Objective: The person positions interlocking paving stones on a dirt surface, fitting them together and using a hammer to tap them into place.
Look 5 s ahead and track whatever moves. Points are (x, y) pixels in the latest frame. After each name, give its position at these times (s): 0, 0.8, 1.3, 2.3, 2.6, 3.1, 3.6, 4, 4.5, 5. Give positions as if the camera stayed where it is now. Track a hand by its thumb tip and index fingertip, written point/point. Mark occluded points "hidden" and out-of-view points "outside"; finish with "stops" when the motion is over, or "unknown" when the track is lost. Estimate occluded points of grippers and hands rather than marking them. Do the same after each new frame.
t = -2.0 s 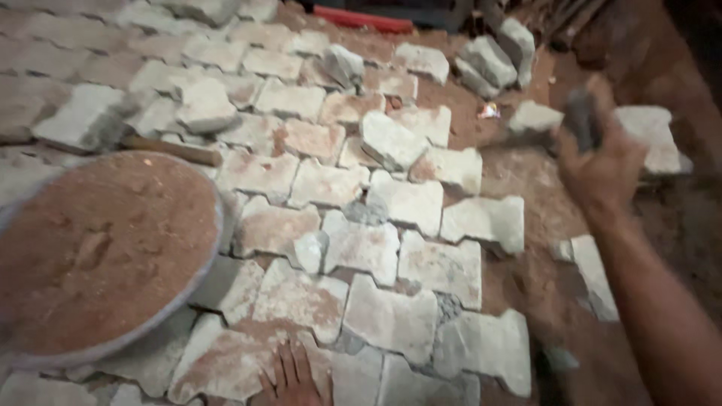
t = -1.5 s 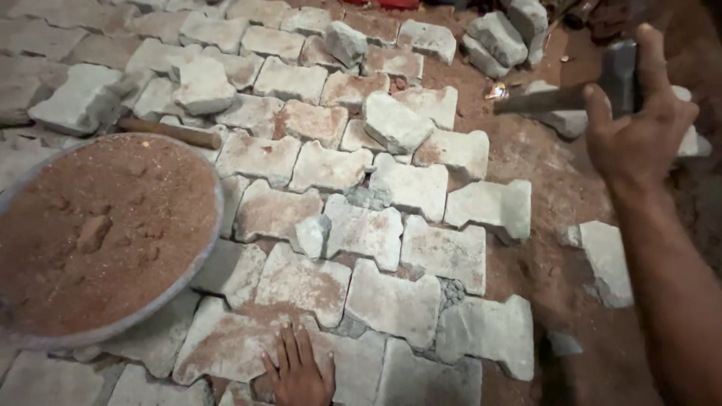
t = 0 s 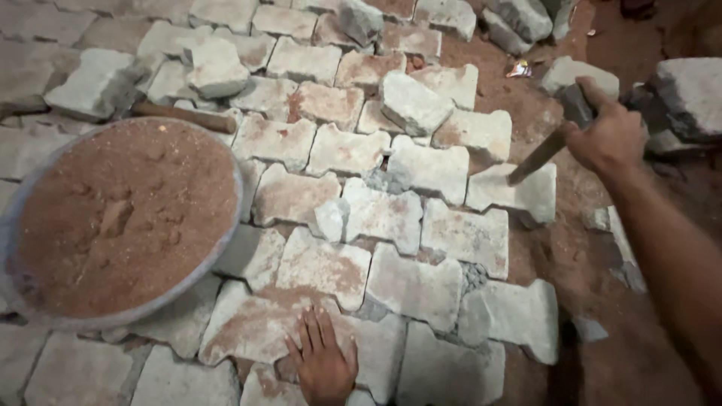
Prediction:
steel-headed hammer with wooden handle: (558, 138) (608, 105) (554, 149) (542, 285) (539, 284) (542, 272) (525, 261) (458, 259) (585, 97) (621, 93)
right hand: (566, 116)/(589, 73) (597, 107)/(634, 61) (557, 132)/(590, 90) (551, 285)/(590, 243) (544, 281)/(577, 234) (546, 280)/(583, 230) (550, 281)/(603, 239) (468, 277)/(498, 237) (552, 146)/(589, 109) (570, 131)/(595, 101)

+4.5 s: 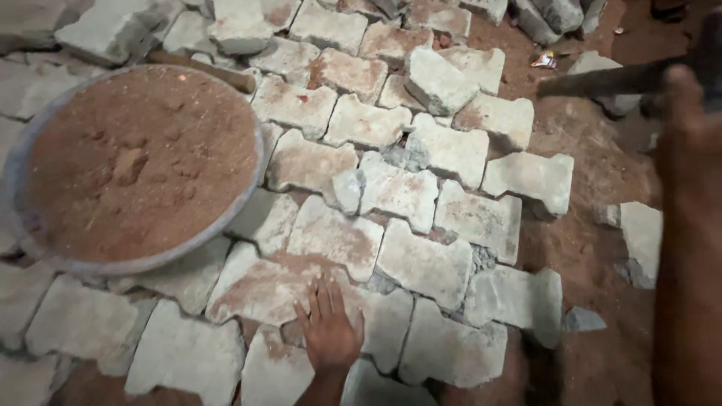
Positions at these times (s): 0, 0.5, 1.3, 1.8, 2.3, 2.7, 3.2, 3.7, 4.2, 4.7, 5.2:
steel-headed hammer with wooden handle: (637, 77) (661, 81) (562, 61) (575, 127) (622, 383) (598, 374) (608, 386) (618, 398) (666, 177) (606, 159) (593, 167)
small gray stone chip: (583, 320) (583, 320) (583, 320) (583, 320) (583, 320) (585, 315) (556, 175) (545, 167) stops
right hand: (589, 129)/(633, 92) (600, 119)/(630, 90) (580, 50)/(608, 14) (590, 121)/(620, 94) (653, 358)/(677, 362) (586, 339)/(584, 305) (554, 192)/(578, 172) (607, 364)/(618, 367) (620, 185)/(602, 201) (611, 166)/(582, 191) (585, 174)/(563, 198)

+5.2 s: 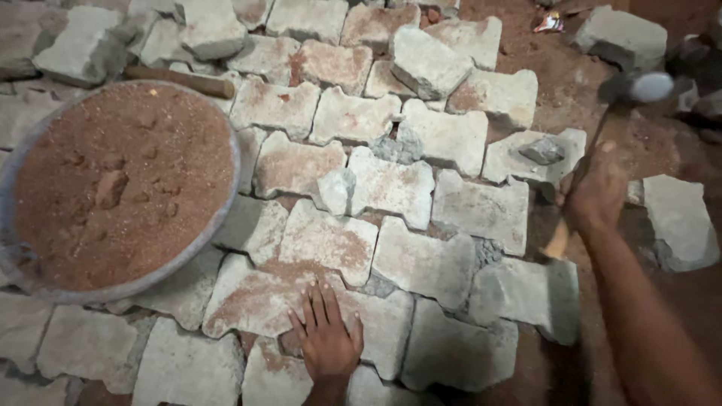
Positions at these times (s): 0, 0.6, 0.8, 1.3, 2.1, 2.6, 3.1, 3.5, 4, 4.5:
steel-headed hammer with wooden handle: (598, 147) (574, 179) (585, 170) (584, 180) (607, 197) (607, 197) (607, 197) (604, 213) (601, 232) (587, 154)
small gray stone chip: (543, 150) (543, 150) (543, 150) (543, 150) (518, 117) (501, 127) stops
right hand: (589, 156)/(566, 183) (573, 169)/(563, 210) (588, 154)/(567, 177) (581, 172)/(561, 192) (510, 115)/(521, 110) (545, 165)/(573, 156) (505, 123)/(526, 125) (506, 119)/(518, 118) (599, 271)/(615, 276) (557, 196)/(587, 183)

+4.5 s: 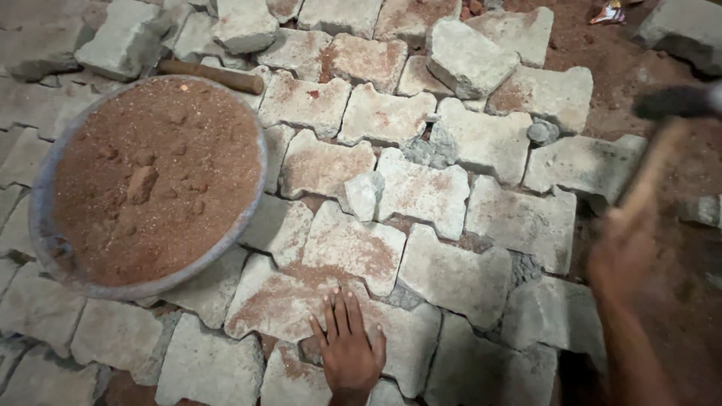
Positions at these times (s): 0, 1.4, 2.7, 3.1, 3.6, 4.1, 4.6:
steel-headed hammer with wooden handle: (652, 167) (625, 234) (601, 248) stops
right hand: (611, 211)/(647, 197) (578, 235)/(598, 217) (616, 109)/(628, 101) (663, 276)/(679, 277) (576, 266)/(585, 268) (591, 259)/(602, 255) (609, 141)/(611, 143)

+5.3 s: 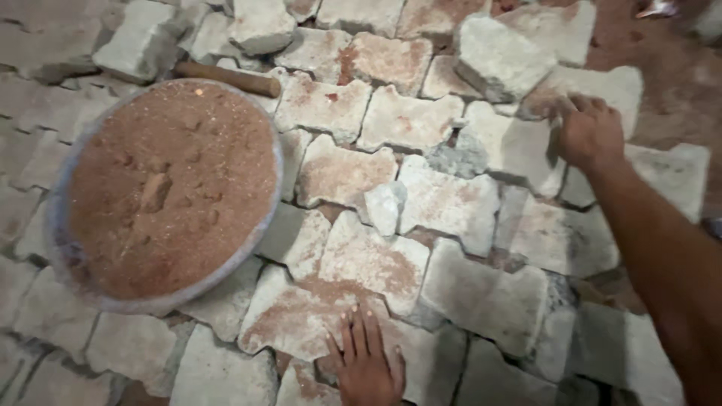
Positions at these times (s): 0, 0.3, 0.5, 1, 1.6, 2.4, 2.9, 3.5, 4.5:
pale wedge-shaped paver fragment: (385, 208) (385, 208) (385, 208) (385, 208) (385, 208) (385, 208) (387, 201) (450, 325) (608, 172)
right hand: (565, 125)/(574, 122) (597, 157)/(600, 140) (614, 159)/(628, 152) (572, 152)/(577, 104) (463, 129)/(471, 113) (450, 137)/(455, 133) (372, 219)/(412, 172) (468, 346)/(471, 304) (599, 200)/(637, 163)

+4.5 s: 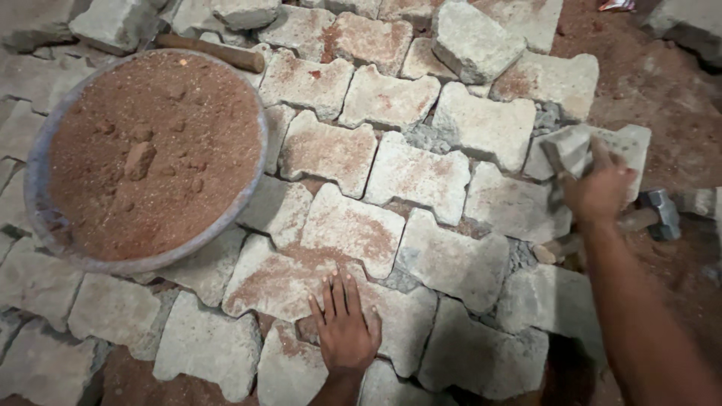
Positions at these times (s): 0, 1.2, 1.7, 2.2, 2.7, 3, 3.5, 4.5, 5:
steel-headed hammer with wooden handle: (620, 226) (605, 163) (640, 143) (656, 143) (651, 262) hidden hidden (632, 277) (646, 163)
right hand: (560, 178)/(594, 143) (599, 184)/(622, 149) (630, 171)/(655, 140) (626, 167)/(667, 127) (627, 275)/(662, 252) (588, 140)/(614, 125) (542, 170)/(544, 157) (625, 300)/(631, 313) (637, 196)/(613, 221)

